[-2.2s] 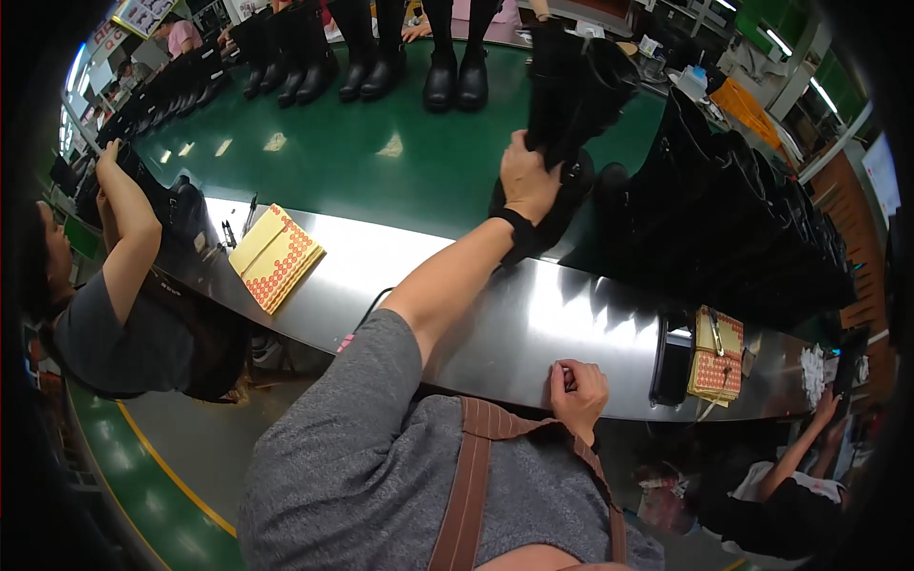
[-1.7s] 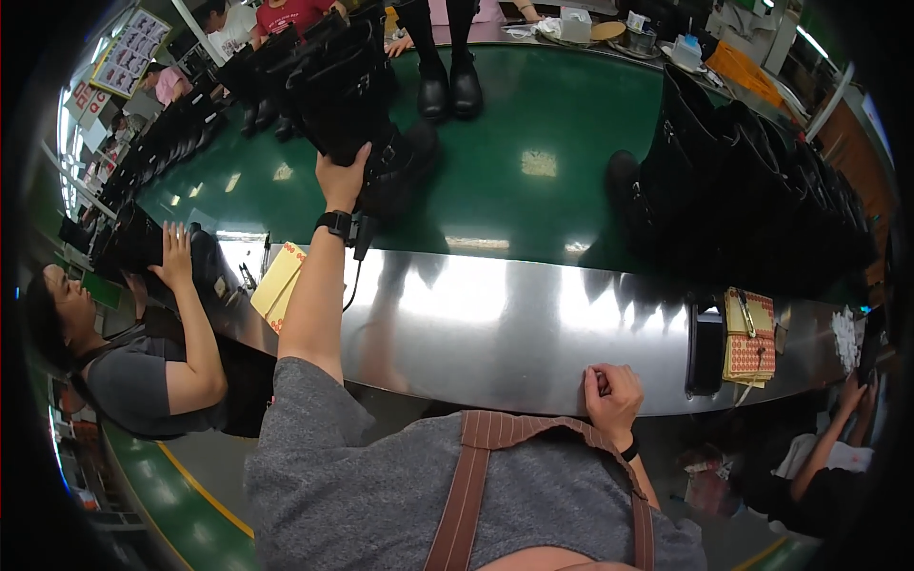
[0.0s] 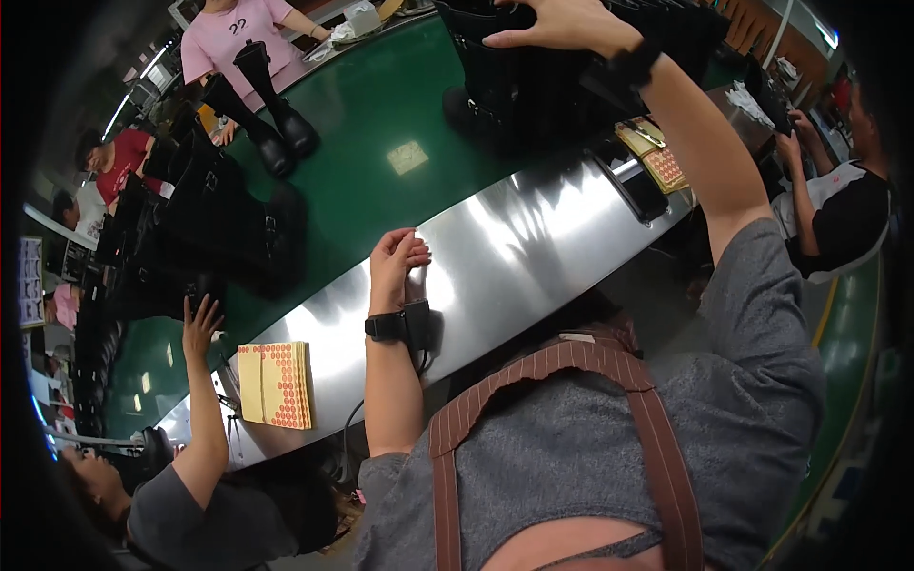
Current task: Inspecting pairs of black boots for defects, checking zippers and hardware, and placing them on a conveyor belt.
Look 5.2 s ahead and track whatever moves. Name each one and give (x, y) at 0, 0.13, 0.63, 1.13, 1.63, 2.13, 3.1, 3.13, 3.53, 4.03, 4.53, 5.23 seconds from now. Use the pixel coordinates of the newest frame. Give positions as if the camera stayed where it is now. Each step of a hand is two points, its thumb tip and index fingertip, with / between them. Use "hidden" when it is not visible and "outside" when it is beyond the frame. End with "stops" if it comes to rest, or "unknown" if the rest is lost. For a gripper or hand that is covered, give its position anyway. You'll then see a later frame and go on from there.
black quilted tall boot: (483, 64) (483, 64) (462, 126) (403, 201) (362, 244) (351, 248) (349, 243) (346, 241) (353, 230) (384, 232) (350, 237) (367, 225)
black quilted tall boot: (526, 79) (526, 73) (517, 151) (515, 151) (602, 147) stops
left hand: (412, 233)/(415, 232) (410, 230)/(414, 228) (465, 237)/(388, 189) (465, 235)/(456, 216) (410, 273)/(392, 245) (453, 287)/(416, 272) (452, 296)/(412, 282) (454, 296)/(413, 281) (375, 295)/(231, 324) (340, 213)/(340, 145) (451, 295)/(407, 279) (493, 262)/(493, 250)
right hand: (505, 47)/outside (506, 44)/(513, 5) (490, 78)/(483, 17) (518, 249)/(550, 163) (588, 192)/(595, 174) (467, 270)/(465, 260) (424, 225)/(439, 260) (422, 221)/(436, 257) (414, 228)/(425, 256) (409, 227)/(415, 254) (407, 215)/(419, 245) (600, 240)/(626, 206)

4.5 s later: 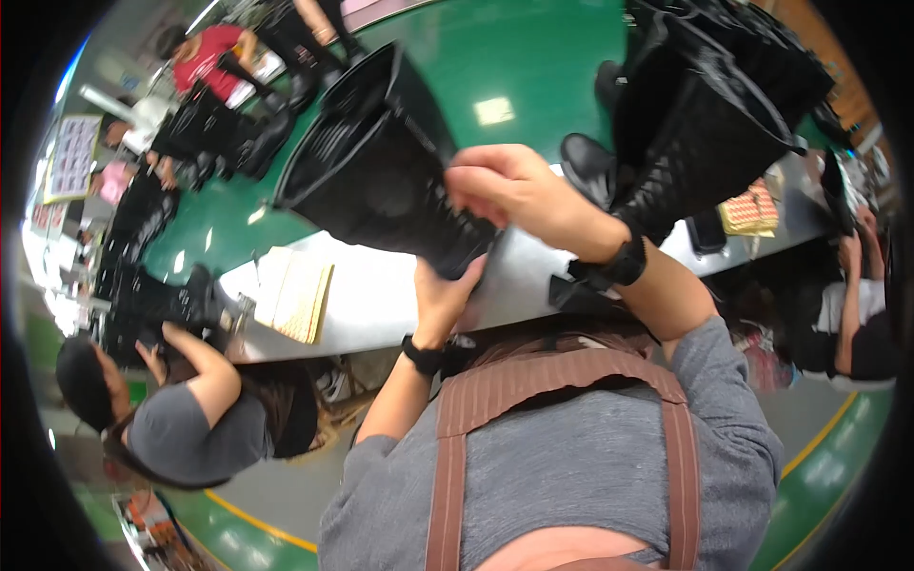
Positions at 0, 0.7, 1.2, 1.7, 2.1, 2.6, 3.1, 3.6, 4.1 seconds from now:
black quilted tall boot: (393, 178) (408, 172) (408, 172) (408, 172) (408, 172) (389, 205) (416, 204) (450, 114) (514, 219)
black quilted tall boot: (678, 150) (678, 150) (672, 153) (681, 149) (664, 153) (645, 172) (650, 180) (424, 222) (606, 196)
left hand: (482, 259)/(445, 231) (529, 240)/(531, 228) (603, 222)/(602, 233) (649, 101)/(673, 140) (474, 280)/(439, 291) (469, 230)/(470, 206) (474, 228)/(496, 206) (518, 243)/(501, 201) (425, 158)/(461, 149)
right hand: (448, 172)/(454, 203) (645, 253)/(682, 229) (620, 240)/(639, 208) (609, 246)/(619, 210) (629, 254)/(624, 208) (594, 231)/(584, 213) (595, 225)/(571, 215) (549, 156)/(548, 128) (548, 111)/(507, 122)

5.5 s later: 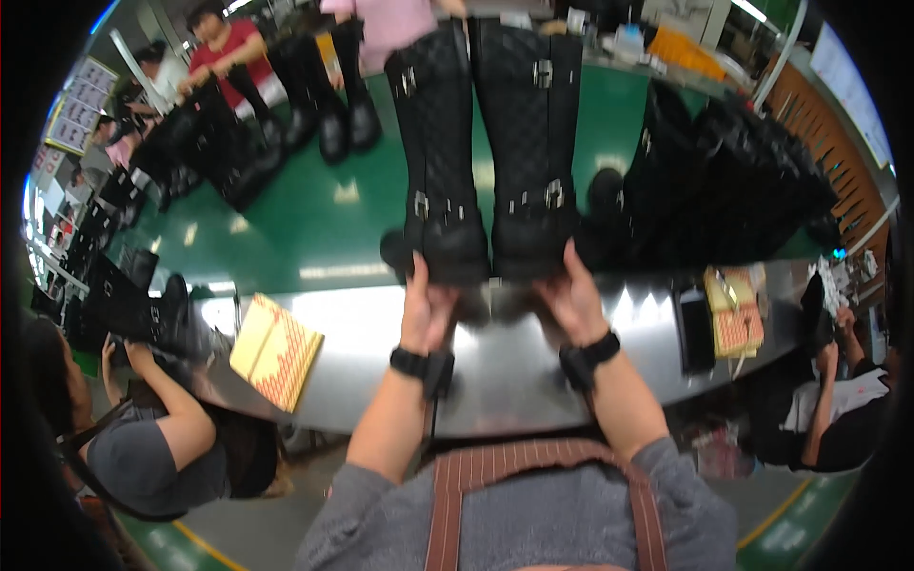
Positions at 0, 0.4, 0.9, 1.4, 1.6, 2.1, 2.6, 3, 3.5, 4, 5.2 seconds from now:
black quilted tall boot: (437, 157) (438, 163) (434, 221) (454, 205) (456, 208) (461, 222) (459, 220) (448, 214) (449, 204) (368, 187) (487, 343)
black quilted tall boot: (528, 150) (534, 160) (515, 225) (533, 236) (536, 237) (532, 243) (527, 240) (526, 236) (529, 230) (482, 182) (560, 343)
left hand: (413, 256)/(428, 240) (412, 260)/(436, 242) (434, 265)/(478, 256) (422, 258)/(472, 247) (421, 260)/(473, 250) (425, 258)/(478, 246) (421, 258)/(481, 247) (420, 259)/(473, 247) (418, 259)/(468, 248) (455, 263)/(487, 243) (520, 360)/(522, 314)
right hand: (572, 240)/(549, 236) (571, 248)/(547, 242) (533, 268)/(531, 244) (528, 287)/(529, 237) (527, 290)/(530, 238) (524, 288)/(524, 239) (525, 288)/(526, 238) (524, 289)/(527, 238) (523, 284)/(524, 236) (548, 290)/(568, 214) (550, 376)/(577, 308)

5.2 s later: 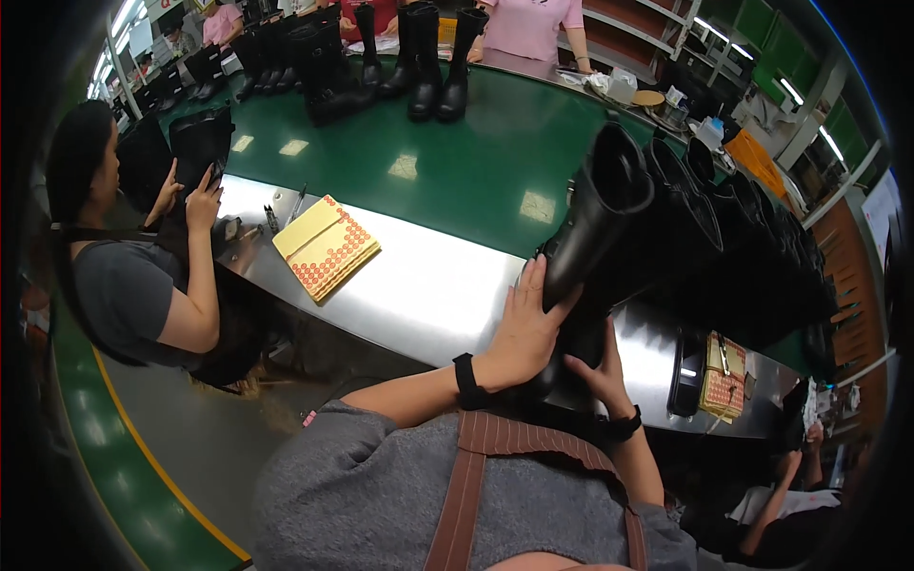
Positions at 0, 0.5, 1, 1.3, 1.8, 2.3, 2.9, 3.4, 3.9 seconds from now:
black quilted tall boot: (593, 243) (721, 181) (540, 64) (532, 73) (547, 81) stops
black quilted tall boot: (628, 271) (677, 223) (568, 78) (564, 84) (577, 87) stops
pair of black buckled boots: (683, 207) (683, 207) (683, 207) (683, 207) (683, 207) (690, 215) (608, 173) (445, 114) (526, 116)
left hand: (554, 329)/(575, 285) (536, 281)/(531, 265) (531, 91)/(516, 89) (529, 131)/(508, 116) (535, 177)/(521, 157) (662, 293)/(661, 245) (581, 170)/(560, 165) (434, 138)/(408, 135) (477, 184)/(471, 175)
right hand: (567, 359)/(607, 311) (561, 376)/(573, 352) (591, 384)/(594, 380) (592, 394)/(595, 381) (590, 381)/(593, 376) (587, 371)/(591, 371) stops

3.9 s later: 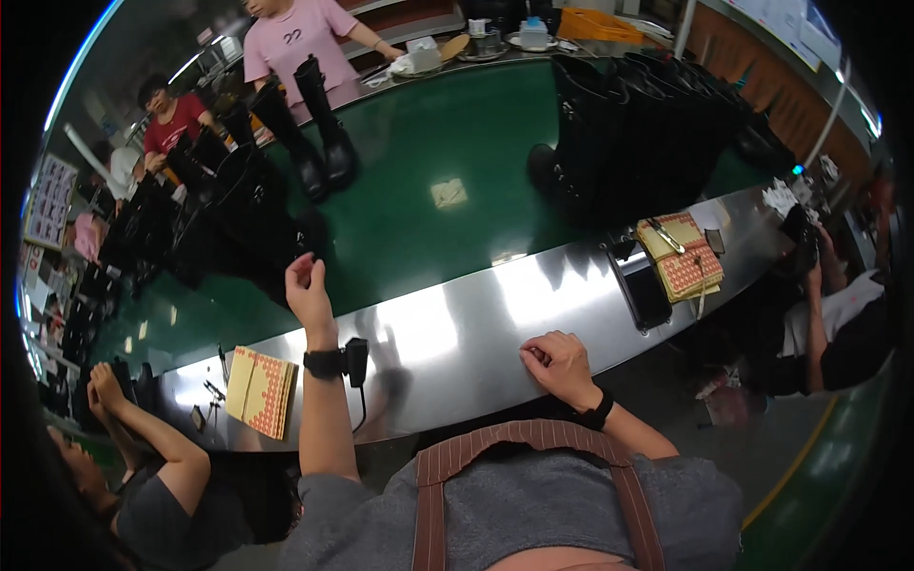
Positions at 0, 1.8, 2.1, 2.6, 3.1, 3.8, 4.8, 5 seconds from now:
black quilted tall boot: (578, 136) (356, 272) (358, 278) (364, 274) (368, 268) (361, 267) (393, 277) (401, 284)
black quilted tall boot: (617, 146) (531, 259) (609, 256) stops
left hand: (320, 262)/(313, 256) (393, 323)/(397, 311) (383, 322)/(388, 308) (451, 345)/(407, 315) (450, 347)/(437, 329) (454, 351)/(435, 326) (368, 265)/(355, 236) (381, 270)/(369, 244)
right hand: (530, 351)/(532, 348) (516, 301)/(529, 274) (581, 284)/(588, 272) (481, 340)/(483, 321) (452, 330)/(463, 346) (402, 261)/(408, 297) (413, 272)/(412, 277) (404, 261)/(403, 229)

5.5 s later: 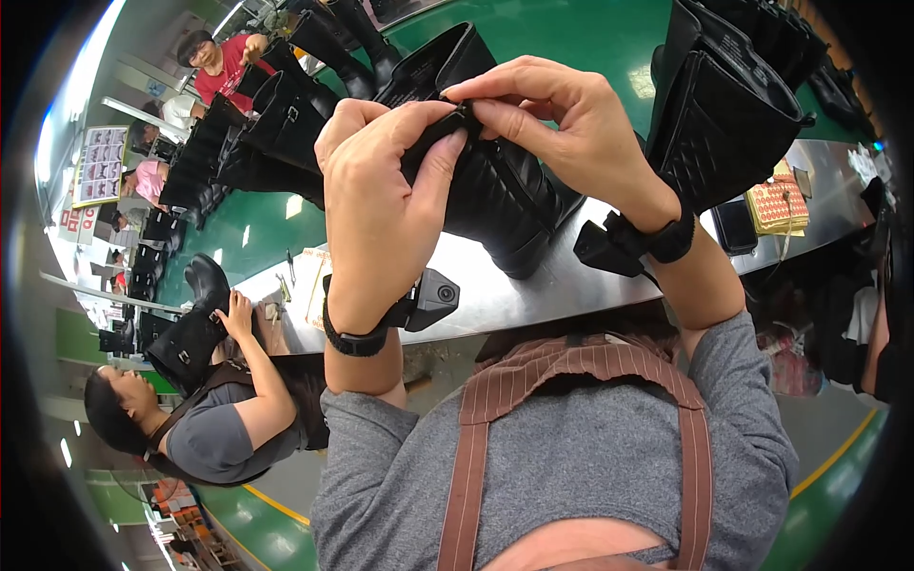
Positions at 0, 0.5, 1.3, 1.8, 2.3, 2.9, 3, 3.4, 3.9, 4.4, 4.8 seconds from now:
black quilted tall boot: (483, 178) (485, 171) (484, 166) (468, 152) (480, 169) (448, 159) (435, 162) (408, 171) stops
black quilted tall boot: (711, 128) (711, 128) (711, 128) (711, 128) (711, 128) (711, 128) (711, 128) (711, 128) (678, 163) (683, 145) (675, 143)
left hand: (453, 140)/(445, 112) (457, 131)/(443, 113) (455, 134)/(444, 110) (423, 115)/(410, 93) (439, 113)/(448, 83) (540, 248)/(517, 222) (537, 244)/(523, 222) (486, 232)/(438, 210) (617, 245)/(600, 234) (632, 199)/(637, 228) (613, 189)/(631, 205)
right hand: (480, 111)/(461, 97) (478, 117)/(487, 101) (465, 117)/(474, 99) (530, 214)/(529, 193) (485, 146)/(506, 138) (500, 135)/(506, 180) (481, 114)/(488, 172) (642, 284)/(666, 284) (644, 235)/(647, 209) (646, 248)/(645, 216) (640, 252)/(638, 211)

